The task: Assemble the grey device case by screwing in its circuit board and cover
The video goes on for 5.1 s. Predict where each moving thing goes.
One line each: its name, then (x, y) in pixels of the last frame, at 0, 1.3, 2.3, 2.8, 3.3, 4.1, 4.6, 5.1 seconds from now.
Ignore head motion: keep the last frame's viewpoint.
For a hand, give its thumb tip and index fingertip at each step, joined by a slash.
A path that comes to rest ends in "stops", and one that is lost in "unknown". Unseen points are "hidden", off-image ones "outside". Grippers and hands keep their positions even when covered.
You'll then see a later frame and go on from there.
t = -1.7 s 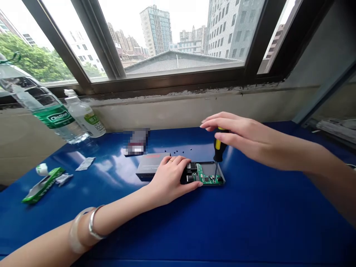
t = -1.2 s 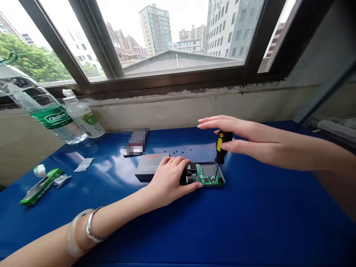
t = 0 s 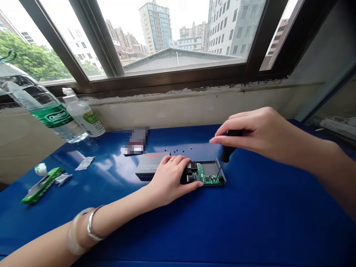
black and yellow screwdriver: (226, 153) hidden (226, 157) (222, 156) (231, 149) (211, 130) (214, 137) (217, 137)
small black screw: (191, 148) (191, 148) (191, 148) (191, 148) (191, 148) (183, 144) (181, 157) (182, 159)
left hand: (202, 184)/(193, 163) (202, 185)/(193, 163) (203, 185)/(193, 163) (202, 184)/(193, 163) (202, 184)/(193, 163) (196, 171)/(189, 157) (186, 160)/(185, 162) (188, 163)/(186, 164)

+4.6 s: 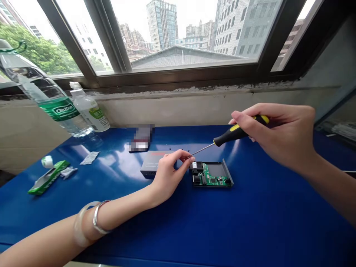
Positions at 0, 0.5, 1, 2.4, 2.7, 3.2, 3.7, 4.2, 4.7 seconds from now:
black and yellow screwdriver: (227, 137) (231, 138) (230, 138) (222, 143) (214, 144) (205, 145) stops
small black screw: (191, 156) (193, 158) (193, 159) (203, 171) (199, 172) (196, 165) stops
left hand: (193, 159)/(192, 161) (195, 162)/(192, 164) (196, 163)/(194, 164) (208, 187)/(198, 158) stops
right hand: (234, 118)/(236, 129) (237, 116)/(240, 128) (238, 118)/(240, 130) (227, 132)/(222, 108) (215, 137)/(208, 115) (203, 138)/(196, 119) (203, 139)/(196, 120) (203, 140)/(197, 121) (203, 134)/(197, 121)

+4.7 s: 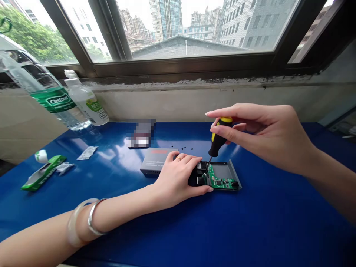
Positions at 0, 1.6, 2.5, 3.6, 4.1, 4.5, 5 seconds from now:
left hand: (212, 191)/(203, 162) (213, 191)/(203, 164) (213, 183)/(204, 163) (212, 191)/(206, 163) stops
right hand: (215, 133)/(207, 118) (196, 137)/(213, 142) (201, 126)/(200, 126) (204, 131)/(199, 135) (201, 144)/(186, 129) (199, 130)/(219, 135) (199, 130)/(224, 140)

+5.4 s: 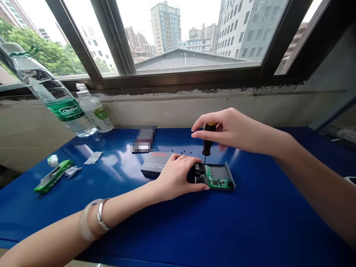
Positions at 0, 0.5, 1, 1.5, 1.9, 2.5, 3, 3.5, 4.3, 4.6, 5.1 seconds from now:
black and yellow screwdriver: (207, 146) (210, 148) (216, 150) (226, 138) (248, 138) (229, 157) (227, 160) (227, 164) stops
grey case cover: (156, 163) (156, 163) (156, 163) (156, 163) (160, 163) (168, 170) (175, 175) (177, 176) stops
left hand: (209, 190)/(201, 165) (209, 191)/(202, 165) (209, 191)/(202, 165) (209, 190)/(202, 164) (202, 196)/(203, 156) (175, 187)/(181, 160) (184, 195)/(191, 163) (189, 197)/(193, 165) (185, 194)/(191, 166) (191, 195)/(192, 166) (187, 196)/(194, 163)
right hand: (195, 136)/(198, 139) (197, 142)/(194, 139) (213, 151)/(207, 145) (227, 125)/(227, 131) (244, 140)/(241, 140) (226, 192)/(224, 172) (224, 198)/(220, 173) (219, 193)/(223, 174) (215, 192)/(217, 170) stops

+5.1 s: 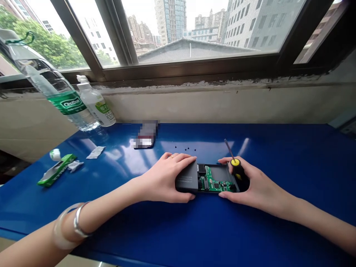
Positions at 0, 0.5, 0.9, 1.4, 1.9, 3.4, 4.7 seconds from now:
black and yellow screwdriver: (235, 163) (243, 151) (244, 151) (241, 153) (242, 152) (238, 159) (231, 159)
grey case base with green circuit board: (217, 179) (216, 177) (218, 177) (223, 178) (225, 176) (225, 188) (208, 194)
grey case cover: (182, 177) (179, 173) (191, 174) (201, 176) (202, 174) (205, 184) (206, 188)
left hand: (191, 196)/(198, 161) (168, 188)/(181, 161) (185, 193)/(192, 161) (198, 196)/(204, 162) (200, 193)/(200, 159) (204, 208)/(206, 166) (210, 209)/(210, 179)
right hand: (222, 193)/(224, 169) (235, 185)/(238, 171) (235, 184)/(238, 169) (229, 180)/(236, 169) (231, 181)/(231, 166) (228, 193)/(240, 174) (226, 193)/(235, 175)

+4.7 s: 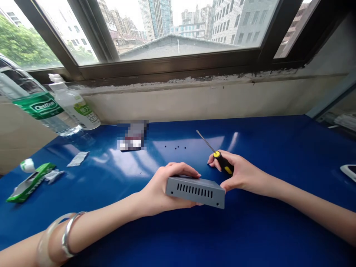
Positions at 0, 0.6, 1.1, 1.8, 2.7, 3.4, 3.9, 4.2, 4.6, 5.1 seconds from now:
black and yellow screwdriver: (218, 156) (218, 156) (219, 156) (221, 155) (217, 156) hidden hidden hidden (253, 132) (227, 130)
grey case base with green circuit board: (196, 194) (199, 197) (200, 197) (198, 194) (197, 193) (196, 190) (195, 185) (194, 181) (194, 180) (193, 179)
small black screw: (185, 147) (185, 147) (185, 147) (185, 147) (185, 147) hidden hidden hidden (214, 187) (215, 182)
left hand: (198, 209)/(199, 178) (203, 211)/(202, 185) (203, 209)/(207, 185) (198, 206)/(204, 183) (198, 206)/(202, 183) (199, 204)/(203, 183) (200, 203)/(201, 185) (201, 200)/(197, 187) stops
right hand: (215, 191)/(223, 172) (218, 192)/(224, 171) (218, 191)/(223, 170) (219, 187)/(221, 170) (218, 159)/(218, 157) unknown

